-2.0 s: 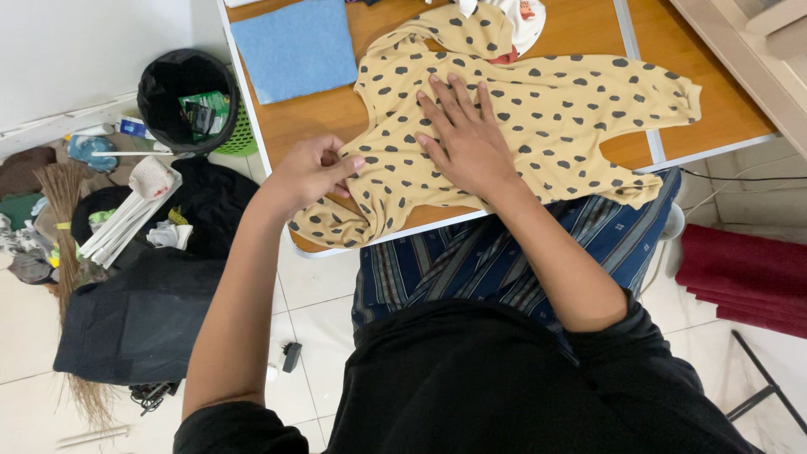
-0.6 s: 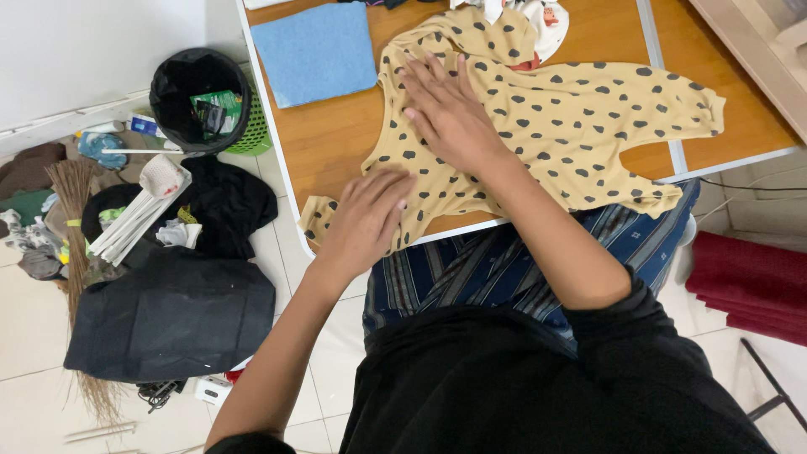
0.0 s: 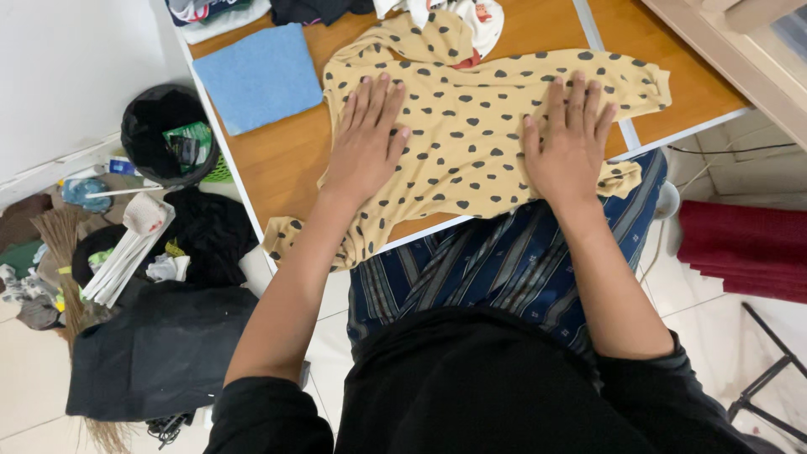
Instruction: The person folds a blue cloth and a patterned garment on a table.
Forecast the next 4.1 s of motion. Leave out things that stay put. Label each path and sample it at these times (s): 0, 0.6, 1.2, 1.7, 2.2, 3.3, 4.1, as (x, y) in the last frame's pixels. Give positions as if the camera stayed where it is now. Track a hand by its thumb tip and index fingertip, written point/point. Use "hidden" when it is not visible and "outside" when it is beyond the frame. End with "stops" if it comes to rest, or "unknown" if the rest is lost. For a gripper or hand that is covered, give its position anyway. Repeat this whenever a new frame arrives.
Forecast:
yellow baby romper with dark spots: (473, 139) (471, 149) (477, 141) (474, 132) (468, 123) (465, 117) (452, 121)
left hand: (408, 127)/(400, 84) (389, 126)/(394, 100) (398, 113)/(404, 76) (413, 129)/(407, 86) (407, 117)/(398, 72) (421, 167)/(421, 121) (372, 155)/(372, 114)
right hand: (531, 118)/(565, 81) (579, 111)/(595, 91) (565, 118)/(583, 84) (537, 108)/(554, 61) (532, 98)/(541, 64) (445, 186)/(450, 139) (521, 156)/(534, 114)

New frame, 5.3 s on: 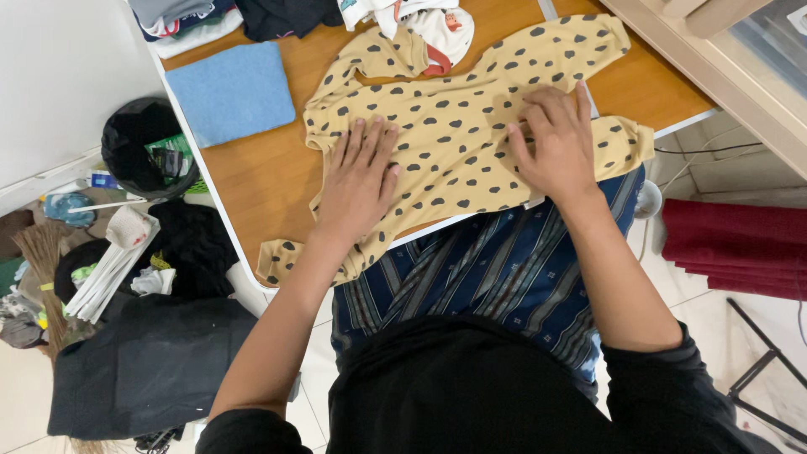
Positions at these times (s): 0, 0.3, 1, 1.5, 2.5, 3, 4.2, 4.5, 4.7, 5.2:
yellow baby romper with dark spots: (454, 145) (447, 142) (449, 132) (447, 134) (450, 134) (448, 147) (441, 149) (440, 154) stops
left hand: (396, 169)/(393, 126) (349, 126)/(342, 94) (301, 108)/(327, 84) (308, 107)/(318, 88) (372, 115)/(355, 69) (383, 145)/(368, 97) (294, 87)/(301, 87) (291, 100)/(298, 96) (296, 112)/(296, 110) (301, 128)/(301, 122)
right hand: (511, 131)/(522, 120) (487, 135)/(492, 102) (372, 207)/(365, 186) (363, 253)/(352, 236) (415, 192)/(413, 144) (472, 158)/(488, 110) (619, 79)/(619, 70) (618, 89)/(619, 81) (620, 87)/(618, 82) (628, 117)/(605, 98)

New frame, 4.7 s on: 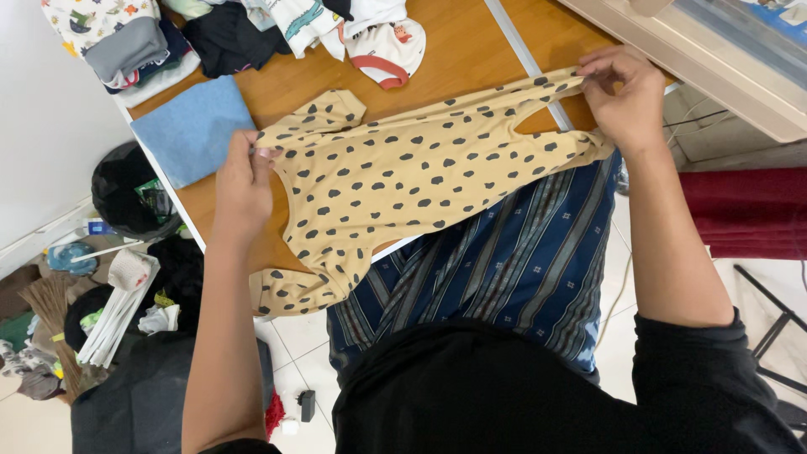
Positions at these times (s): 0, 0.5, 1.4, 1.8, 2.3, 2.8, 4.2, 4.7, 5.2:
left hand: (262, 146)/(263, 143) (269, 160)/(270, 155) (251, 186)/(249, 131) (255, 171)/(262, 132) (259, 168)/(275, 154) (266, 174)/(278, 159) (317, 173)/(312, 138) (325, 172)/(330, 140) (337, 172)/(320, 132)
right hand: (587, 79)/(583, 74) (597, 109)/(571, 92) (347, 123)/(334, 109) (355, 233)/(339, 230) (348, 264)/(335, 235) (381, 224)/(373, 213) (607, 97)/(595, 83) (446, 148)/(441, 116) (493, 123)/(520, 80)

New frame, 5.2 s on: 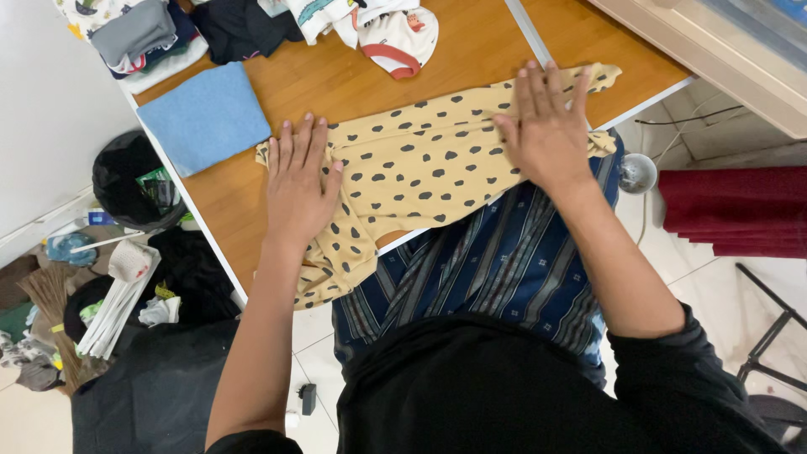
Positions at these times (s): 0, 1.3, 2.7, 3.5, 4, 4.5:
yellow baby romper with dark spots: (426, 161) (417, 160) (420, 160) (420, 161) (412, 161) (414, 150)
left hand: (338, 163)/(322, 121) (299, 196)/(319, 171) (300, 139)/(298, 135) (354, 164)/(345, 123) (331, 179)/(315, 137) (322, 176)/(307, 134)
right hand: (497, 115)/(525, 72) (368, 270)/(343, 256) (423, 125)/(436, 130) (396, 157)/(399, 113) (459, 106)/(467, 57) (461, 111)/(467, 69)

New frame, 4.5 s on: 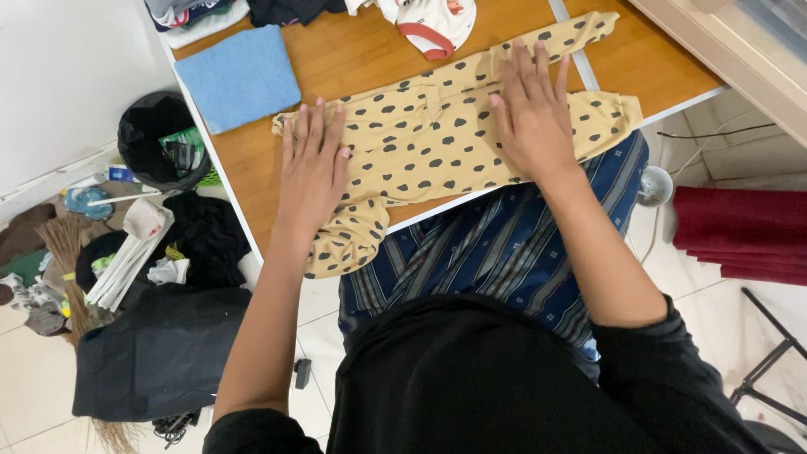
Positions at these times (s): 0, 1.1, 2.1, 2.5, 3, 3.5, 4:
yellow baby romper with dark spots: (441, 132) (430, 137) (426, 130) (425, 131) (430, 126) (437, 125) (440, 120)
left hand: (348, 149)/(339, 107) (282, 230)/(306, 187) (318, 219)/(301, 187) (309, 206)/(306, 192) (307, 207)/(311, 187) stops
right hand: (492, 98)/(503, 57) (405, 222)/(375, 207) (371, 124)/(360, 113) (326, 118)/(318, 96) (447, 183)/(445, 165) (596, 147)/(590, 132) (619, 97)/(625, 83)

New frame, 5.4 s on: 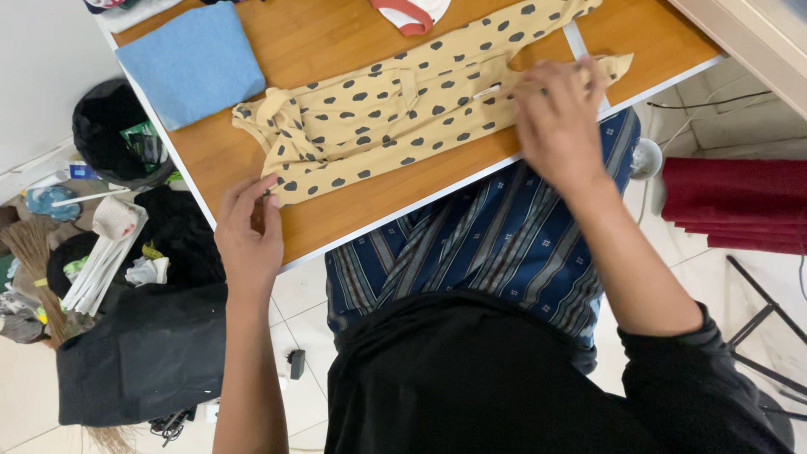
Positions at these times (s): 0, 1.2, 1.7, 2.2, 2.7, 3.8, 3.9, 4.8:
yellow baby romper with dark spots: (419, 107) (411, 107) (397, 101) (402, 102) (405, 102) (393, 112) (395, 113) (408, 110)
left hand: (272, 200)/(272, 180) (269, 203)/(248, 188) (282, 221)/(286, 197) (282, 227)/(285, 200) (283, 226)/(286, 199) (280, 222)/(281, 193) (279, 222)/(282, 194) (277, 204)/(278, 190)
right hand: (518, 105)/(518, 98) (434, 169)/(436, 114) (262, 142)/(237, 112) (322, 41)/(297, 46) (328, 60)/(326, 47) (362, 104)/(310, 84) (397, 114)/(350, 100) (436, 142)/(407, 134)

